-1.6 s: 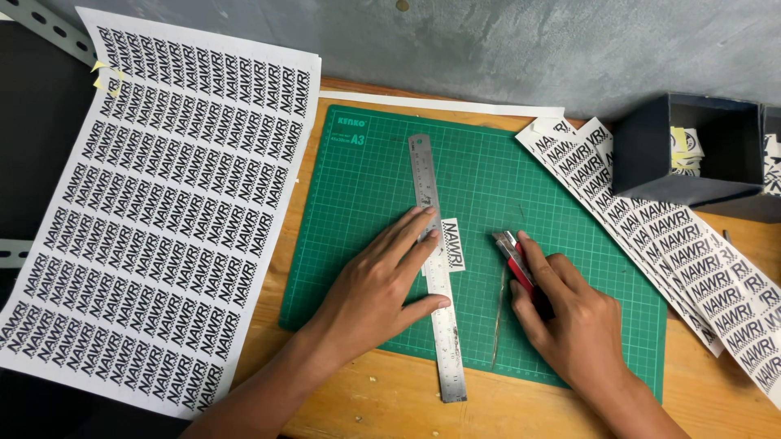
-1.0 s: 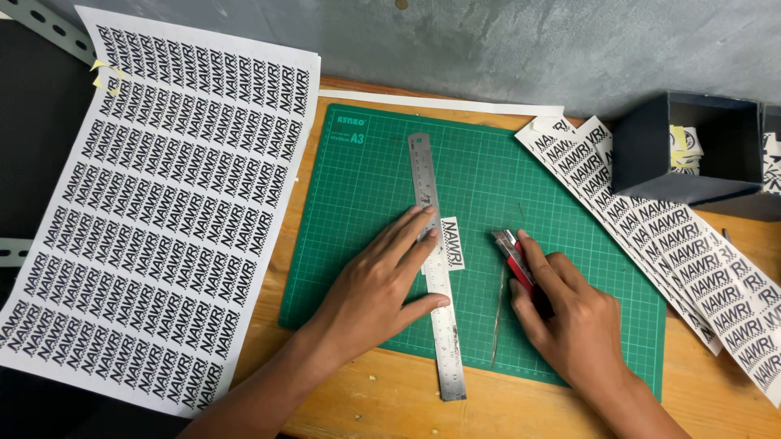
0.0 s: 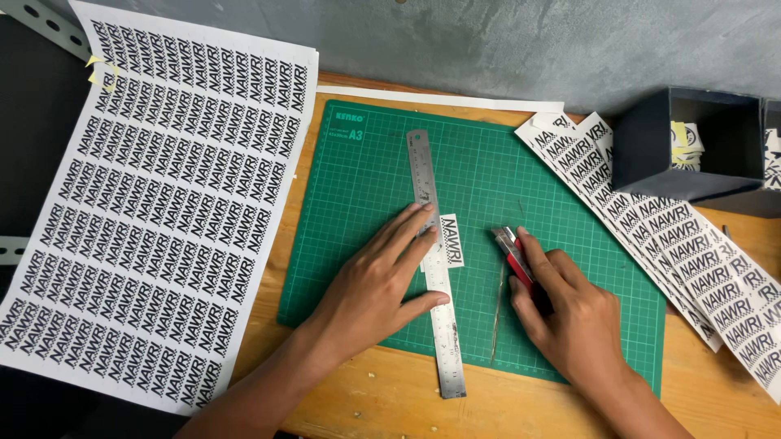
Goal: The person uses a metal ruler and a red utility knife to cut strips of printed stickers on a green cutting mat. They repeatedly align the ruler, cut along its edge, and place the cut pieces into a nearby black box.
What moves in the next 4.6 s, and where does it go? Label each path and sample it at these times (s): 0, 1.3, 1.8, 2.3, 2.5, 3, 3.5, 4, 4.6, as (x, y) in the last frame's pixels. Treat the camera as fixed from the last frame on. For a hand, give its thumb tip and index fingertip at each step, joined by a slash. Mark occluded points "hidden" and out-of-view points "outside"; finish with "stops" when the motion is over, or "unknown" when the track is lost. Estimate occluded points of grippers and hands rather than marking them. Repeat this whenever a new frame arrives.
red utility knife: (519, 265) (519, 265) (519, 265) (519, 264) (519, 265) (519, 264) (522, 263) (474, 249) (453, 238)
left hand: (447, 299)/(438, 234) (448, 297)/(439, 247) (447, 297)/(437, 248) (446, 298)/(438, 245) (445, 299)/(439, 246) (445, 298)/(439, 245) (445, 298)/(439, 247) (440, 298)/(431, 247) (438, 300)/(429, 256)
right hand: (518, 281)/(522, 231) (517, 281)/(521, 231) (517, 281)/(521, 231) (517, 280)/(522, 230) (517, 281)/(521, 230) (517, 280)/(522, 231) (518, 281)/(526, 227) (477, 268)/(473, 223) (462, 264)/(454, 219)

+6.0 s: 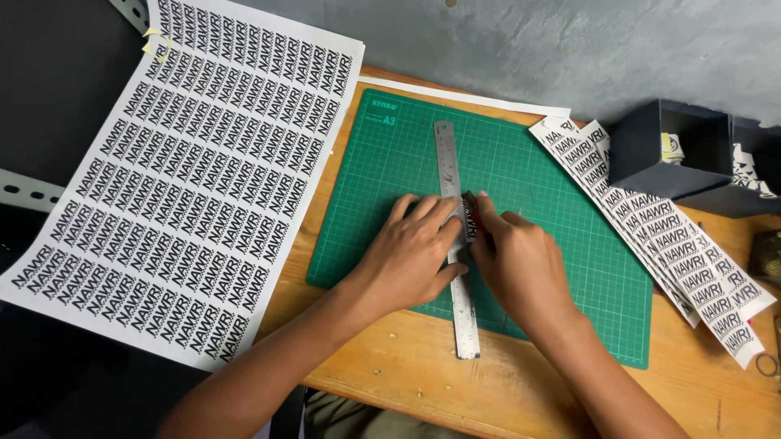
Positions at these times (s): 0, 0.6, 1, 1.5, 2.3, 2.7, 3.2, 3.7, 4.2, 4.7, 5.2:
metal ruler: (456, 237) (456, 235) (457, 236) (455, 236) (462, 234) (465, 240) (465, 240) (465, 240) (465, 240) (489, 234) (486, 238)
red utility knife: (480, 222) (474, 239) (476, 271) (517, 268) (546, 243) (644, 228) (775, 212) (672, 213) (524, 239) (523, 241) (520, 248)
small NAWRI sticker: (470, 219) (470, 219) (470, 219) (487, 224) (528, 207) (654, 170) outside hidden hidden hidden hidden
small NAWRI sticker: hidden hidden hidden hidden (453, 213) (453, 213) (453, 213) (453, 213) (453, 213) (464, 219) (469, 223)
left hand: (457, 271)/(454, 229) (454, 269)/(455, 231) (463, 267)/(453, 234) (465, 266)/(470, 227) (499, 279)/(528, 214) (594, 260)/(662, 180) (720, 223)/(778, 167) (602, 233)/(669, 171) (468, 274)/(451, 203) (494, 265)/(489, 194) (464, 239)/(465, 179)
right hand: (483, 238)/(478, 200) (485, 252)/(474, 206) (484, 298)/(482, 248) (517, 285)/(516, 244) (535, 273)/(522, 226) (643, 247)/(650, 189) (756, 222)/(760, 182) (670, 235)/(683, 185) (521, 259)/(533, 207) (512, 262)/(529, 209) (499, 271)/(523, 219)

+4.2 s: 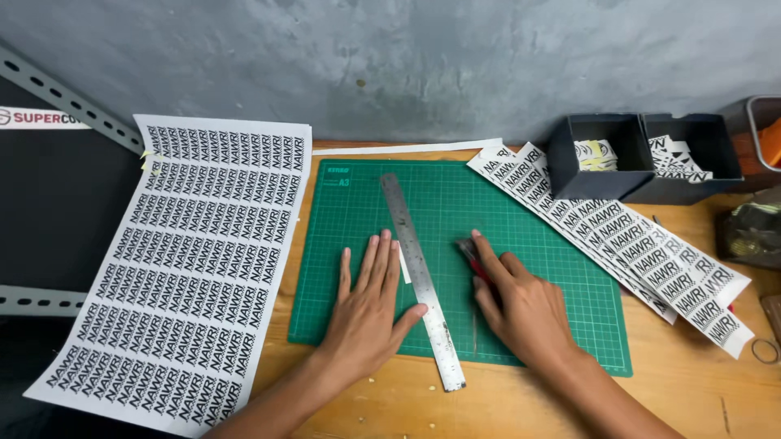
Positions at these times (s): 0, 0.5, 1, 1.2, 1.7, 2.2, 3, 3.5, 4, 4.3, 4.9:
metal ruler: (420, 277) (441, 265) (439, 269) (439, 269) (440, 271) (441, 272) (440, 272) (439, 279) (438, 278) (437, 282) (443, 287)
red utility knife: (476, 263) (475, 266) (472, 273) (471, 275) (484, 268) (505, 254) (509, 250) (481, 276) (475, 279) (480, 275) (476, 265)
small NAWRI sticker: (404, 265) (413, 256) (422, 259) (432, 261) (462, 261) (471, 258) (468, 251) (450, 246) (449, 245) (455, 252) (457, 272)
left hand: (427, 307)/(398, 245) (450, 293)/(429, 230) (420, 274)/(409, 220) (432, 276)/(422, 225) (456, 274)/(439, 235) (454, 244)/(472, 246) (445, 260)/(473, 251) (446, 266)/(439, 243) (438, 289)/(425, 221) (439, 295)/(427, 234) (444, 303)/(441, 237)
right hand: (478, 283)/(478, 233) (470, 287)/(474, 236) (457, 298)/(470, 246) (457, 300)/(469, 248) (479, 285)/(487, 238) (494, 270)/(503, 246) (493, 267)/(510, 243) (469, 294)/(479, 270) (465, 299)/(474, 276) (473, 297)/(481, 270) (464, 283)/(474, 259)

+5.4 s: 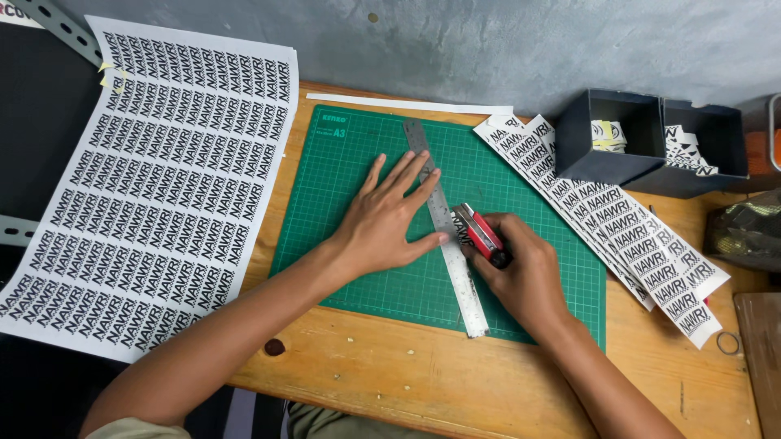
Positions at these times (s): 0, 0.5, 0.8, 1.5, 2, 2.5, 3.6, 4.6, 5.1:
metal ruler: (444, 226) (440, 229) (428, 217) (421, 203) (419, 211) (421, 210) (416, 208) (423, 227) (424, 226)
red utility knife: (482, 234) (493, 240) (483, 250) (455, 259) (506, 237) (493, 247) (476, 262) (520, 238) (519, 238)
small NAWRI sticker: (461, 228) (461, 232) (451, 230) (437, 217) stops
left hand: (445, 238)/(439, 175) (451, 255)/(430, 190) (434, 241)/(422, 175) (432, 234)/(416, 164) (449, 258)/(421, 193) (445, 255)/(423, 187) (442, 264)/(422, 188) (445, 285)/(423, 189) (444, 272)/(424, 189)
right hand: (463, 253)/(479, 229) (479, 265)/(491, 237) (472, 274)/(476, 249) (457, 278)/(451, 256) (477, 245)/(483, 227) (480, 256)/(478, 226) (465, 270)/(459, 240) (491, 238)/(494, 216) (491, 239)/(494, 217)

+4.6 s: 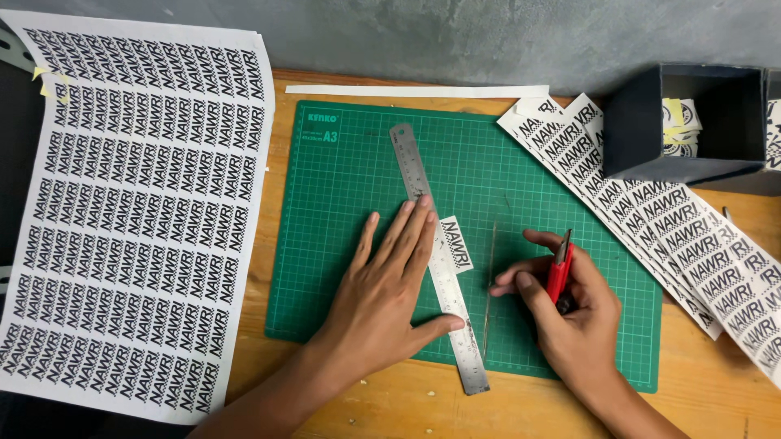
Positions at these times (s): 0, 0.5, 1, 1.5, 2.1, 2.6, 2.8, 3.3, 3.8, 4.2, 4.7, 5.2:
left hand: (467, 321)/(436, 214) (465, 307)/(438, 214) (467, 309)/(436, 215) (468, 308)/(436, 215) (467, 309)/(436, 215) (468, 309)/(436, 215) (466, 308)/(435, 216) (468, 311)/(435, 216) (467, 309)/(437, 220) (467, 310)/(439, 232) (465, 309)/(438, 265) (463, 309)/(442, 264)

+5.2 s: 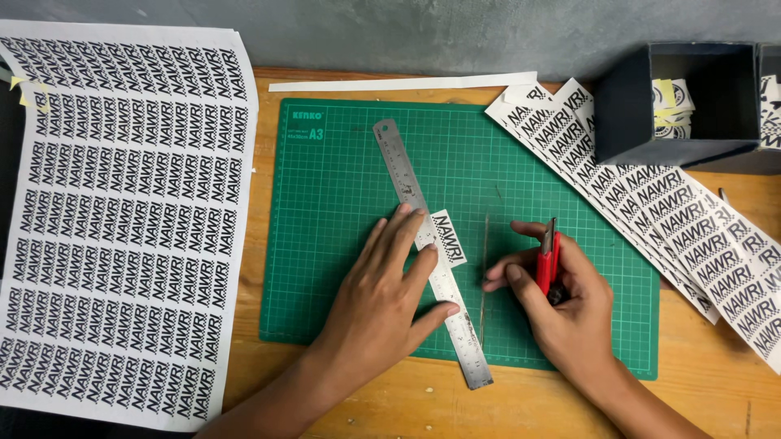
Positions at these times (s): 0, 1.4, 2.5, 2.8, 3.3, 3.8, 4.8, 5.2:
red utility knife: (548, 260) (489, 263) (448, 241) (453, 249) (471, 288) (562, 261) (578, 285) (714, 237)
small NAWRI sticker: (448, 238) (448, 238) (448, 238) (448, 238) (471, 240) (483, 258) (534, 234) (708, 156)
left hand: (457, 304)/(434, 260) (448, 300)/(426, 266) (443, 308)/(430, 260) (442, 306)/(430, 262) (446, 302)/(432, 267) (449, 305)/(455, 277) (502, 307)/(528, 246) (592, 257)/(711, 177)
right hand: (511, 265)/(514, 230) (488, 300)/(484, 240) (469, 266)/(446, 213) (472, 281)/(453, 223) (485, 324)/(473, 267) (568, 288)/(560, 239) (574, 295)/(558, 225) (706, 256)/(741, 165)

